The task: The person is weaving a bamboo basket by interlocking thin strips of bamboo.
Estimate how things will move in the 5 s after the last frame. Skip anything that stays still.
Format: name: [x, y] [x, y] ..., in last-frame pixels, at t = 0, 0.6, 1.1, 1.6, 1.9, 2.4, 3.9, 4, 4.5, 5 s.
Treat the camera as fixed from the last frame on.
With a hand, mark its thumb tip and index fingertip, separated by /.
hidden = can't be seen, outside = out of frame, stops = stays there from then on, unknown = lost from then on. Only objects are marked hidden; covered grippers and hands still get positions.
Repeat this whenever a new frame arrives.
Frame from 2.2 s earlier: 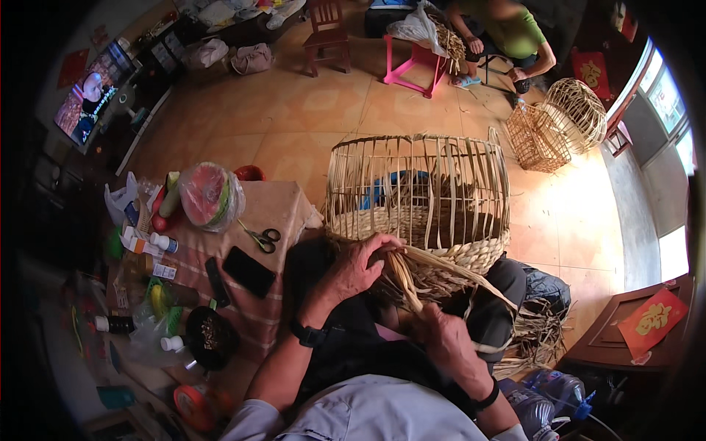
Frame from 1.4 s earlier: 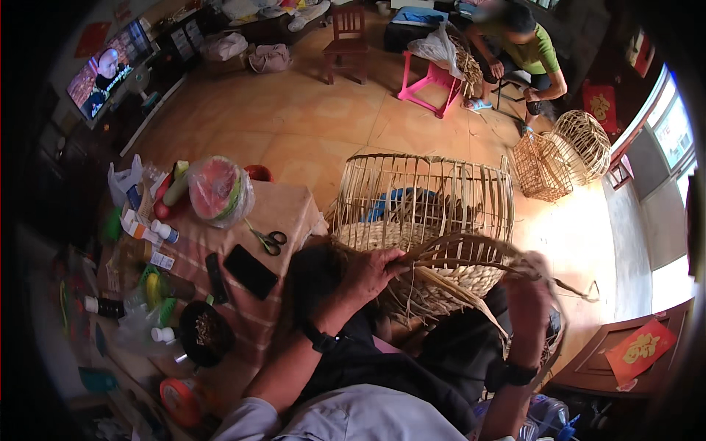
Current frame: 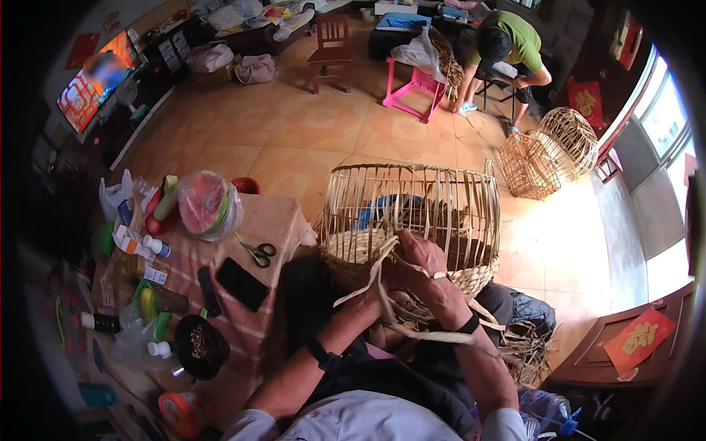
bunch of thin weaving strips: [386, 278] [404, 273] [427, 295] [447, 298] [446, 302] [442, 307] [417, 222] [414, 225] [433, 244] [440, 260]
left hand: [408, 293]/[401, 262] [386, 285]/[399, 266] [393, 274]/[410, 264] [402, 269]/[409, 263] [400, 275]/[411, 262] [392, 284]/[409, 266] [423, 291]/[417, 259] [423, 291]/[418, 261] [419, 286]/[420, 261] [414, 285]/[421, 259]
right hand: [397, 263]/[402, 245] [416, 287]/[427, 271] [434, 300]/[431, 304] [547, 310]/[543, 305] [489, 332]/[490, 335] [472, 382]/[469, 388] [426, 244]/[431, 251] [423, 248]/[428, 253] [452, 268]/[458, 257] [452, 264]/[462, 247]

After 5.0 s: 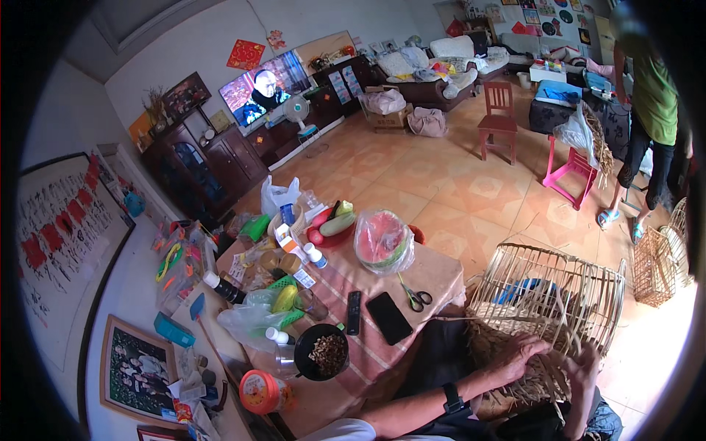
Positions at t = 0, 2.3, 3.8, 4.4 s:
bunch of thin weaving strips: [560, 347] [548, 372] [568, 340] [551, 340]
left hand: [531, 365]/[547, 343] [541, 354]/[546, 352] [537, 355]/[543, 344] [530, 368]/[539, 354]
right hand: [568, 353]/[581, 340] [541, 394]/[534, 400] [572, 336]/[568, 341] [558, 333]/[563, 334]

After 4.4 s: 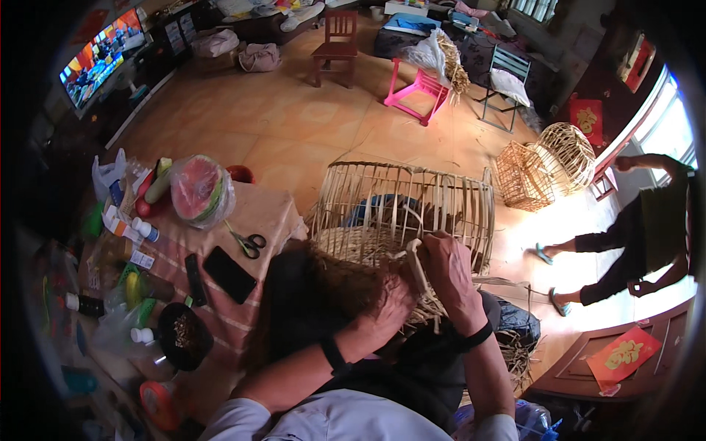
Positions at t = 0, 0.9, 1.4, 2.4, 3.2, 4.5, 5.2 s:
large half-woven basket: [399, 232] [403, 233] [409, 235] [420, 233] [411, 239] [406, 237] [402, 234]
bunch of thin weaving strips: [417, 259] [409, 250] [433, 252] [443, 287] [444, 295] [466, 267] [429, 243]
left hand: [402, 292]/[408, 275] [407, 286]/[411, 277] [409, 293]/[414, 266] [412, 272]/[426, 264] [419, 271]/[423, 264] [426, 276]/[423, 267] [432, 285]/[422, 277]
right hand: [423, 250]/[430, 251] [431, 259]/[434, 243] [460, 262]/[460, 257] [467, 291]/[455, 304] [548, 371]/[526, 357] [441, 272]/[445, 262] [435, 250]/[443, 254]

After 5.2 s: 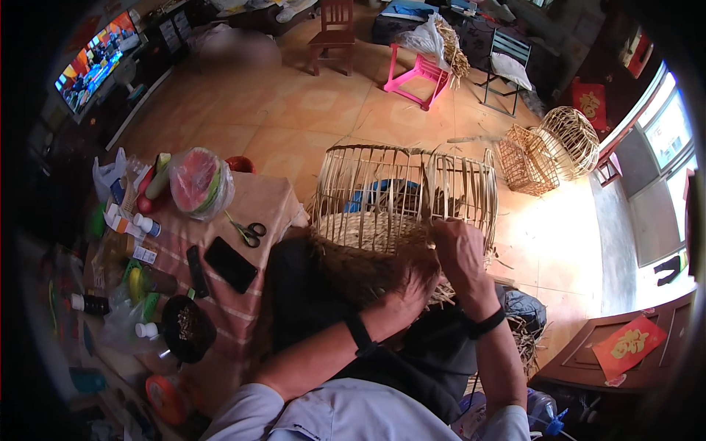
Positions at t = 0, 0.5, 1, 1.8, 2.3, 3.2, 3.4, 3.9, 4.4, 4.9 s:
bunch of thin weaving strips: [430, 226] [433, 222] [449, 264] [450, 261] [427, 256] [418, 269] [416, 271] [407, 290] [420, 239] [425, 239]
left hand: [435, 270]/[425, 261] [437, 275]/[433, 261] [421, 282]/[435, 260] [419, 284]/[429, 269] [366, 270]/[383, 255] [389, 254]/[395, 247] [389, 253]/[396, 248] [381, 270]/[394, 255] [384, 258]/[382, 246] [376, 262]/[391, 241]
right hand: [436, 234]/[444, 237] [447, 246]/[453, 230] [458, 279]/[464, 276] [485, 243]/[482, 249] [472, 247]/[458, 251] [401, 305]/[414, 280] [394, 310]/[403, 303] [418, 319]/[409, 325] [425, 262]/[425, 254] [425, 222]/[416, 231]

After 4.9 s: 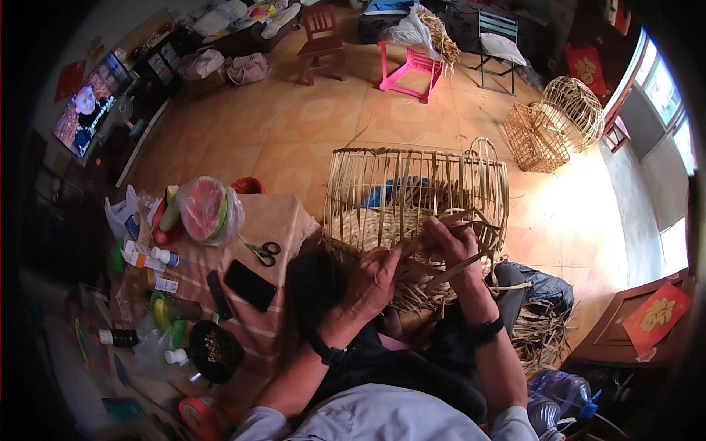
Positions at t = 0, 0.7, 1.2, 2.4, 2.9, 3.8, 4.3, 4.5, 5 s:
bunch of thin weaving strips: [436, 237] [409, 255] [425, 253] [452, 280] [461, 278] [454, 233] [441, 221] [440, 220] [449, 257]
left hand: [390, 267]/[403, 244] [404, 273]/[408, 257] [396, 268]/[407, 255] [407, 272]/[423, 248] [414, 274]/[421, 255] [418, 268]/[419, 241] [426, 278]/[418, 251] [425, 273]/[417, 265] [422, 287]/[424, 259]
right hand: [434, 220]/[426, 230] [415, 244]/[415, 237] [445, 266]/[452, 255] [517, 293]/[504, 288] [512, 309]/[484, 318] [456, 222]/[452, 221] [434, 241]/[434, 240] [429, 247]/[432, 244] [480, 254]/[480, 249]

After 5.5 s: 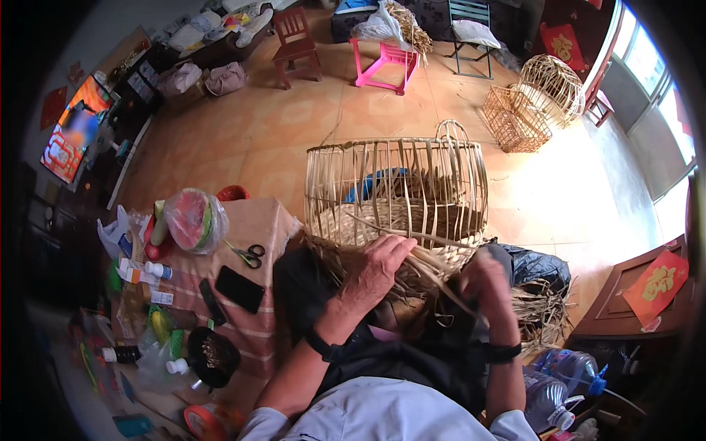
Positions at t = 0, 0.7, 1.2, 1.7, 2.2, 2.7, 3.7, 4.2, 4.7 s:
bunch of thin weaving strips: [436, 258] [427, 272] [439, 257] [439, 262] [447, 245] [441, 254] [447, 209] [430, 221] [407, 224]
left hand: [396, 253]/[413, 241] [395, 261]/[414, 243] [403, 253]/[406, 243] [400, 261]/[406, 249] [404, 255]/[407, 244] [392, 255]/[399, 250] [412, 260]/[417, 238] [421, 264]/[418, 243] [420, 262]/[418, 237]
right hand: [478, 257]/[468, 281] [441, 330]/[439, 324] [505, 323]/[485, 332] [415, 275]/[417, 264] [461, 257]/[449, 251] [436, 260]/[433, 258] [430, 217]/[430, 215] stops

